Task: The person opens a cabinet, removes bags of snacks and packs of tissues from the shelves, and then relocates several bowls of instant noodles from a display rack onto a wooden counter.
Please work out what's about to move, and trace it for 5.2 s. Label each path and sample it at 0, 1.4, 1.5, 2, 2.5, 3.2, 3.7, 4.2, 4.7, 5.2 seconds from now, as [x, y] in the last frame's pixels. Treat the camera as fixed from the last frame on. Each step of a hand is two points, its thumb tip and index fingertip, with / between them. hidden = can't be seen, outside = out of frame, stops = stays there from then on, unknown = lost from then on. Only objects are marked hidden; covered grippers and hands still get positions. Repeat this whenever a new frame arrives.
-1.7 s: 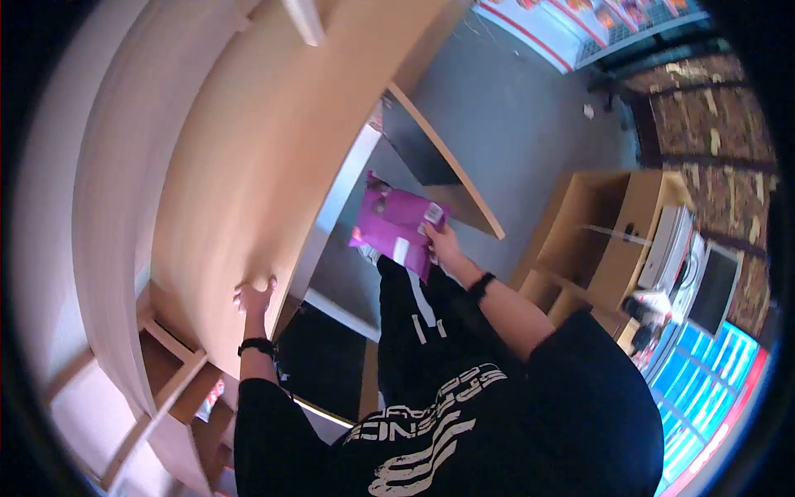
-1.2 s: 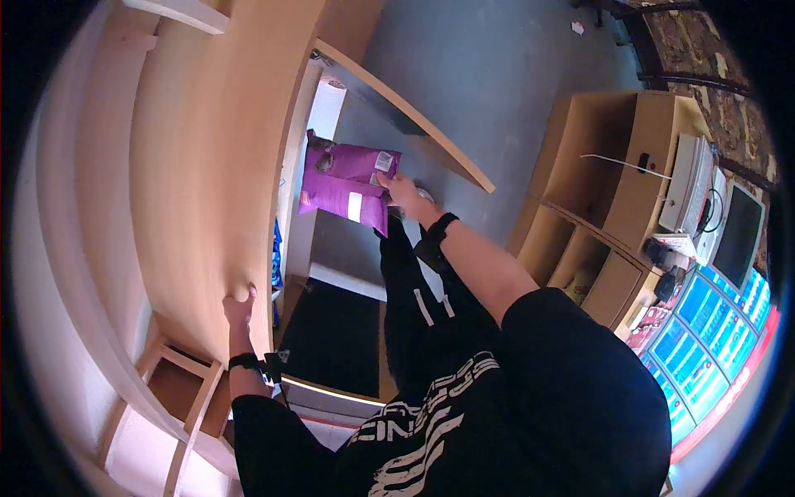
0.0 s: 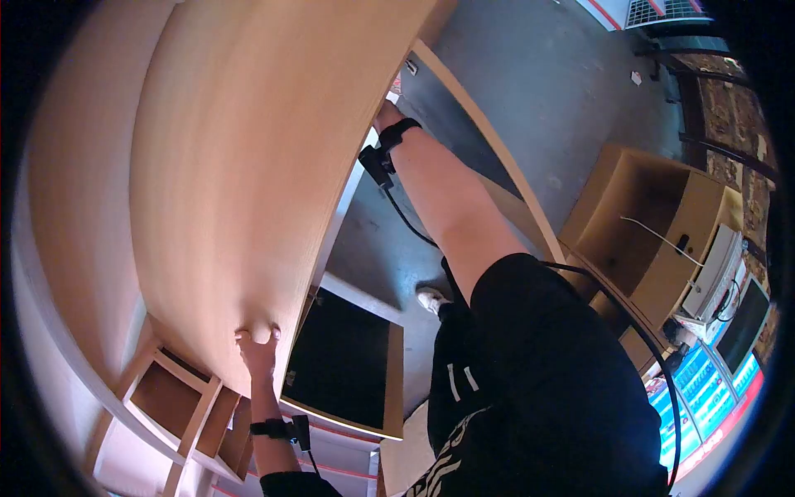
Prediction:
wooden cabinet door: [482, 147] [420, 176] [403, 177] [364, 172] [374, 148] stops
wooden cabinet door with black inner side: [345, 363] [345, 363] [351, 369] [354, 370] [355, 357] [348, 331] [335, 316] [312, 310] [304, 335] [310, 286]
left hand: [278, 327]/[241, 327] [343, 425]/[342, 429] [357, 422]/[358, 422] [374, 423]/[371, 420] [390, 409]/[388, 406] [405, 365]/[393, 360] [374, 329]/[344, 333] [329, 310]/[283, 319] [299, 283]/[290, 284] [321, 248]/[290, 251]
right hand: [337, 80]/[328, 81] [396, 276]/[411, 267] [368, 279]/[382, 273] [318, 276]/[312, 254] [502, 298]/[500, 287] [595, 231]/[586, 213] [640, 151]/[630, 138] [629, 123]/[618, 113] [639, 114]/[629, 106] [635, 64]/[629, 68]

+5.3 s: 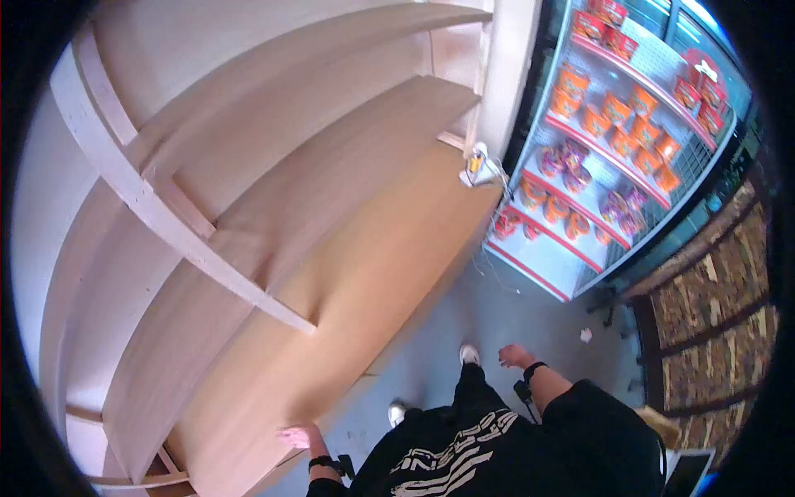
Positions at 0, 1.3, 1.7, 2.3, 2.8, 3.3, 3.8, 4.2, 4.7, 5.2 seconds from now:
left hand: [299, 421]/[277, 431] [396, 324]/[355, 337] [396, 326]/[354, 336] [398, 323]/[358, 335] [393, 326]/[361, 338] [392, 326]/[362, 340] [392, 328]/[362, 339] [396, 322]/[358, 332] [385, 427]/[382, 429] [344, 467]/[349, 467]
right hand: [496, 358]/[497, 357] [448, 277]/[450, 264] [450, 270]/[452, 262] [450, 264]/[452, 262] [450, 269]/[451, 265] [452, 275]/[455, 265] [454, 278]/[451, 267] [483, 310]/[480, 307] [516, 316]/[517, 317] [474, 345]/[477, 343]

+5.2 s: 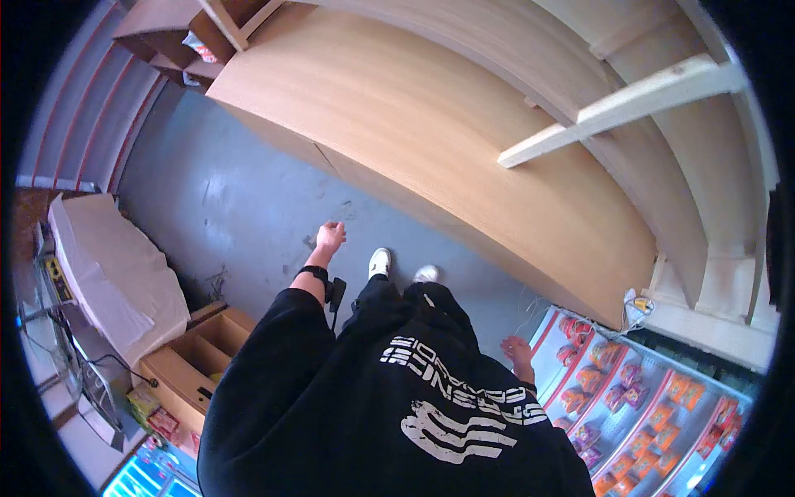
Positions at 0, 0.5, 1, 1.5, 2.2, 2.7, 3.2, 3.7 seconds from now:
wooden cabinet door with black inner side: [273, 132] [273, 132] [260, 126] [264, 128] [266, 128] [260, 128] [259, 128] [255, 121]
left hand: [342, 223]/[340, 227] [303, 175]/[316, 177] [304, 146]/[324, 157] [311, 146]/[323, 153] [303, 149]/[321, 158] [291, 151]/[311, 153] [283, 142]/[309, 157] [311, 159]/[312, 156]
right hand: [510, 336]/[508, 336] [513, 289]/[511, 290] [446, 344]/[446, 345] [428, 356]/[430, 358] [411, 371]/[410, 369] [425, 364]/[419, 360] [432, 343]/[427, 336] [419, 320]/[418, 319]

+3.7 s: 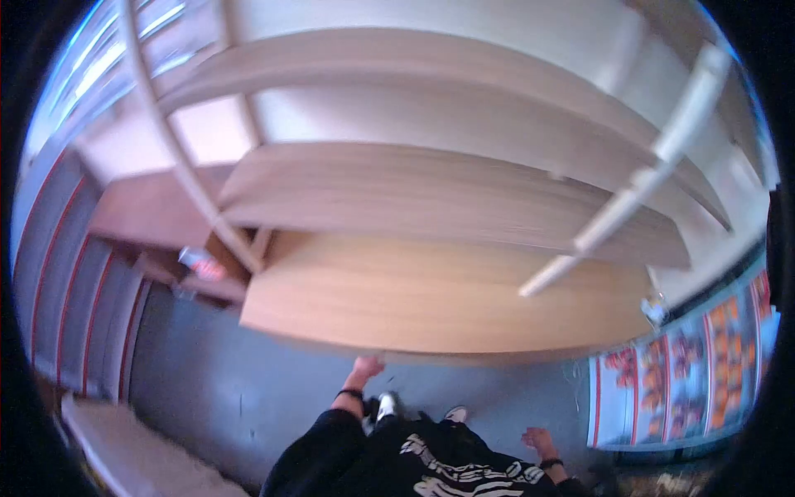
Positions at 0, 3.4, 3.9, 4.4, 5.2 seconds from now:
light blue tissue pack: hidden hidden [754, 144] [672, 296] [582, 312]
left hand: [384, 364]/[379, 360] [476, 343]/[461, 345] [520, 325]/[514, 325] [659, 289]/[645, 272] [588, 328]/[572, 301]

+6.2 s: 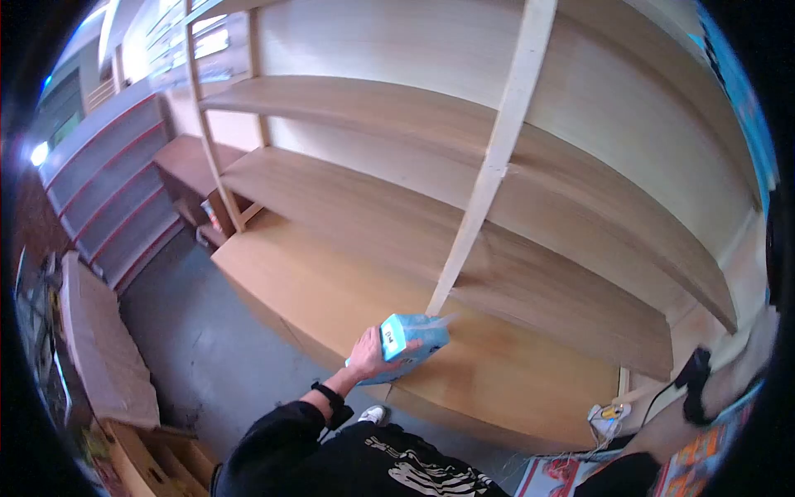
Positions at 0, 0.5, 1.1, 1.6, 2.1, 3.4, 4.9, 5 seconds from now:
light blue tissue pack: [404, 344] [385, 347] [226, 384] [167, 353] [125, 308] [186, 168] [208, 169] [208, 168]
light blue tissue pack: [739, 99] [609, 347] [271, 379] [183, 324] [136, 279] [184, 162] [213, 170] [214, 170]
left hand: [396, 361]/[400, 335] [383, 374]/[351, 349] [208, 399]/[190, 377] [150, 362]/[134, 343] [113, 306]/[101, 293] [154, 162]/[155, 155] [176, 165]/[184, 160] [175, 165]/[183, 160]

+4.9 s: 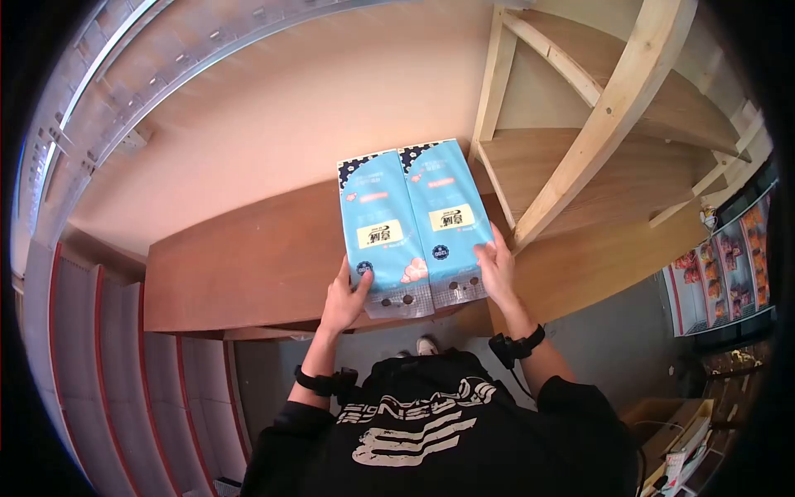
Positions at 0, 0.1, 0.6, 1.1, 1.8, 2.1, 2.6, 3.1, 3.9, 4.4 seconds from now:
left hand: [370, 273]/[355, 251] [368, 275]/[353, 252] [363, 282]/[342, 267] [356, 291]/[343, 281] [607, 352]/[600, 333] [620, 302]/[616, 286] [656, 282]/[654, 266] [648, 266]/[642, 257] [656, 247]/[649, 242] [649, 261]/[642, 260]
right hand: [479, 247]/[487, 222] [477, 247]/[487, 223] [474, 245]/[481, 222] [497, 275]/[504, 250] [623, 390]/[620, 387] [659, 365]/[657, 362] [695, 350]/[691, 352] [737, 281]/[737, 279] unknown

